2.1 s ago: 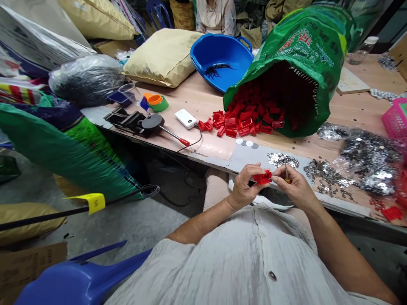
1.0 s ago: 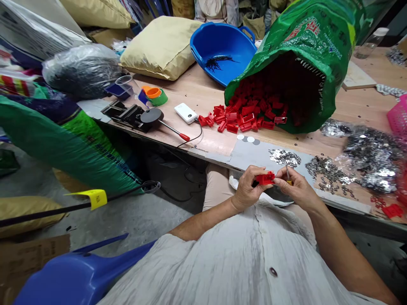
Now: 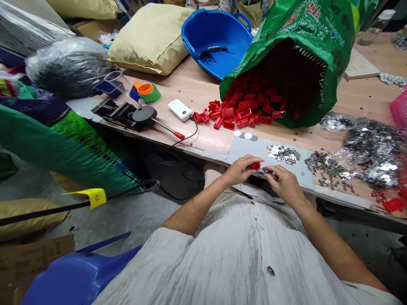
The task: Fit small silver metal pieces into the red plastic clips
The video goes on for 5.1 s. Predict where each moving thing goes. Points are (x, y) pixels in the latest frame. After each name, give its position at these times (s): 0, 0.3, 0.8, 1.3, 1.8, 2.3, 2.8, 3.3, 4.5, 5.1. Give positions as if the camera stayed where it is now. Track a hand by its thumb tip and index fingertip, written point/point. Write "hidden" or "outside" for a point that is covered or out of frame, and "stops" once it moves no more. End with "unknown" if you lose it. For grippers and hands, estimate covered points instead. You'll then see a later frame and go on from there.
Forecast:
red plastic clip: (255, 166) (256, 166) (256, 166) (256, 166) (256, 165) (256, 166) (256, 167) (255, 172) (262, 178) (261, 175)
small yellow-handled screwdriver: (268, 172) (265, 170) (263, 171) (262, 172) (261, 172) (265, 173) (264, 172) (271, 180) (274, 179) hidden
left hand: (256, 171)/(265, 162) (256, 171)/(265, 163) (257, 171)/(265, 162) (257, 171)/(265, 161) (255, 171)/(265, 161) (257, 171)/(267, 159) (260, 173)/(265, 162) (265, 179)/(260, 166) (261, 173)/(256, 175) (266, 180)/(262, 167)
right hand: (266, 175)/(262, 170) (263, 172)/(259, 169) (263, 172)/(257, 170) (263, 172)/(258, 170) (262, 171)/(258, 170) (266, 174)/(261, 173) (263, 172)/(260, 172) (278, 178)/(271, 169) (269, 181)/(268, 170) (333, 175)/(330, 174)

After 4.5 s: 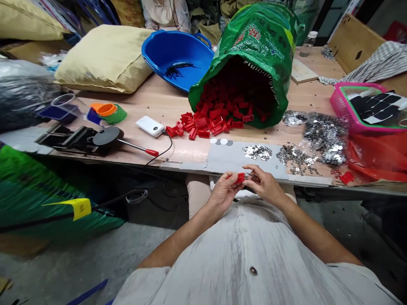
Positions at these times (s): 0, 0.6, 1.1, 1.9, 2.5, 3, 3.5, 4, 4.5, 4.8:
red plastic clip: (239, 179) (238, 176) (239, 177) (237, 177) (235, 174) (235, 172) (239, 172) (236, 170) stops
small yellow-handled screwdriver: (251, 177) hidden hidden hidden hidden (256, 175) (256, 176) (252, 169) (248, 171) (247, 171)
small silver metal piece: hidden hidden hidden (265, 157) (263, 158) (245, 175) (245, 178) hidden hidden hidden
left hand: (237, 174)/(234, 177) (243, 180)/(238, 169) (244, 182)/(238, 169) (242, 182)/(236, 170) (236, 175)/(235, 162) (237, 173)/(237, 160) (241, 175)/(241, 160) (243, 176)/(240, 163) (240, 174)/(243, 163) (239, 174)/(243, 163)
right hand: (246, 180)/(244, 170) (300, 163)/(298, 163) (271, 160)/(269, 159) (266, 158)/(266, 159) (264, 158)/(264, 157) (246, 176)/(244, 177) (247, 181)/(245, 180) (252, 173)/(245, 166) (248, 172)/(243, 171) (248, 172)/(243, 171)

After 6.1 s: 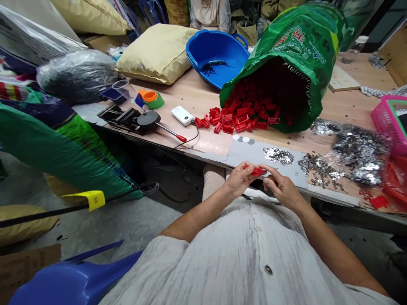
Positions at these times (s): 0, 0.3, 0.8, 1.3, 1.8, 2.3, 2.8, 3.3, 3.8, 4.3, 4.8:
red plastic clip: (257, 171) (256, 174) (256, 175) (250, 183) hidden hidden hidden hidden hidden hidden hidden
pile of red plastic clips: (236, 119) (236, 119) (236, 119) (236, 119) (236, 119) (232, 118) (230, 124) (223, 135) (224, 134) (224, 136) (228, 132)
left hand: (256, 166)/(252, 170) (255, 166)/(256, 171) (253, 168)/(256, 171) (250, 179)/(249, 180) (245, 181)/(244, 180) (214, 113)/(205, 106) (229, 123)/(223, 116) (224, 134)/(221, 127) (219, 110)/(212, 103) (226, 112)/(218, 105) (231, 105)/(228, 103)
right hand: (265, 180)/(259, 167) (265, 179)/(259, 171) (264, 179)/(258, 172) (262, 170)/(258, 167) (257, 136)/(260, 122) (252, 133)/(260, 116) (243, 131)/(245, 117) (232, 141)/(231, 130) (266, 112)/(269, 105) (260, 100)/(262, 101) unknown

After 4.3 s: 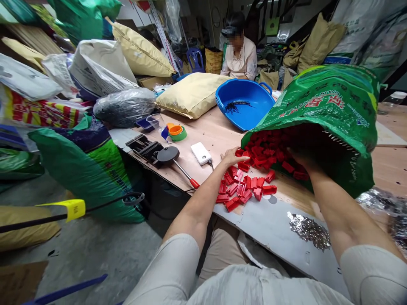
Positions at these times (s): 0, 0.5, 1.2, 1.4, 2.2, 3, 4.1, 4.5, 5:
pile of red plastic clips: (243, 182) (249, 183) (244, 190) (244, 189) (245, 184) (243, 185) (250, 186) stops
red plastic clip: hidden hidden hidden hidden hidden hidden (239, 223) (276, 274) (285, 288)
left hand: (249, 158)/(240, 148) (255, 154)/(252, 148) (248, 209)/(239, 179) (248, 215)/(234, 184) (245, 206)/(234, 184) (246, 207)/(234, 186) (239, 223)/(237, 220) (277, 271)/(275, 262) outside/(286, 280)

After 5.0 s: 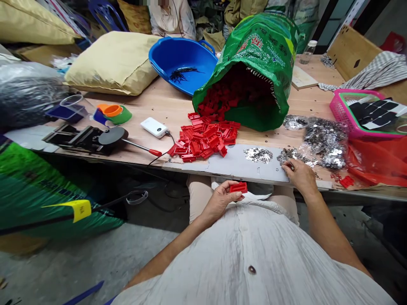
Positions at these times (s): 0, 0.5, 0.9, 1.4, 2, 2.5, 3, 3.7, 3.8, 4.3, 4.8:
small yellow-handled screwdriver: hidden (300, 166) (276, 178) (261, 189) (263, 181) (260, 186) (258, 184) (255, 178) (255, 177) (253, 172) (254, 173)
red plastic clip: (238, 188) (242, 184) (244, 187) (243, 188) (243, 190) (244, 196) (244, 196) (232, 184) (231, 183) (235, 181) (234, 179)
small silver metal piece: hidden (287, 165) (259, 180) hidden hidden hidden hidden hidden hidden hidden hidden
small silver metal piece: hidden hidden hidden hidden hidden hidden hidden hidden (255, 158) (241, 174) (243, 176)
left hand: (242, 193)/(239, 186) (248, 191)/(242, 182) (250, 190)/(246, 184) (250, 191)/(249, 185) (249, 194)/(247, 185) (254, 203)/(249, 191) (249, 205)/(246, 192) (236, 188)/(233, 179) (235, 187)/(233, 178) (244, 186)/(238, 175) (241, 184)/(236, 171)
right hand: (284, 166)/(285, 167) (285, 166)/(285, 166) (263, 180)/(263, 180) (252, 187)/(247, 187) (250, 186)/(253, 184) (249, 192)/(253, 188) (251, 195)/(250, 187) (256, 159)/(256, 160) (256, 158)/(257, 159) (242, 176)/(243, 174) (245, 176)/(244, 175)

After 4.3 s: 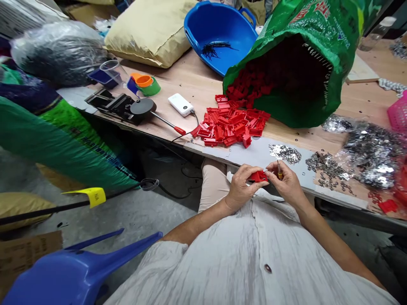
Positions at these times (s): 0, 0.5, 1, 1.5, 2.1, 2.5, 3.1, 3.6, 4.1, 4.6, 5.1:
small yellow-handled screwdriver: (279, 171) (282, 173) (277, 171) (277, 170) (280, 174) (282, 173) (283, 171) (273, 169) (269, 170) (274, 167) (275, 168)
red plastic clip: (258, 176) (258, 174) (258, 165) (264, 163) (264, 167) (265, 167) (265, 168) (257, 162) (258, 162) stops
left hand: (269, 184)/(264, 171) (267, 181)/(262, 167) (263, 173)/(264, 161) (268, 169)/(270, 156) (272, 174)/(273, 159) (269, 174)/(270, 159) (270, 178)/(271, 162) (263, 170)/(264, 160) (261, 169)/(265, 161) (262, 170)/(263, 159) (265, 172)/(265, 160)
right hand: (266, 172)/(267, 170) (271, 173)/(268, 171) (273, 173)/(268, 167) (272, 172)/(268, 169) (271, 176)/(269, 176) (269, 177)/(270, 175) (269, 176)/(275, 175) (273, 171)/(268, 166) (269, 171)/(265, 169) (266, 167)/(269, 169) (267, 169)/(270, 170)

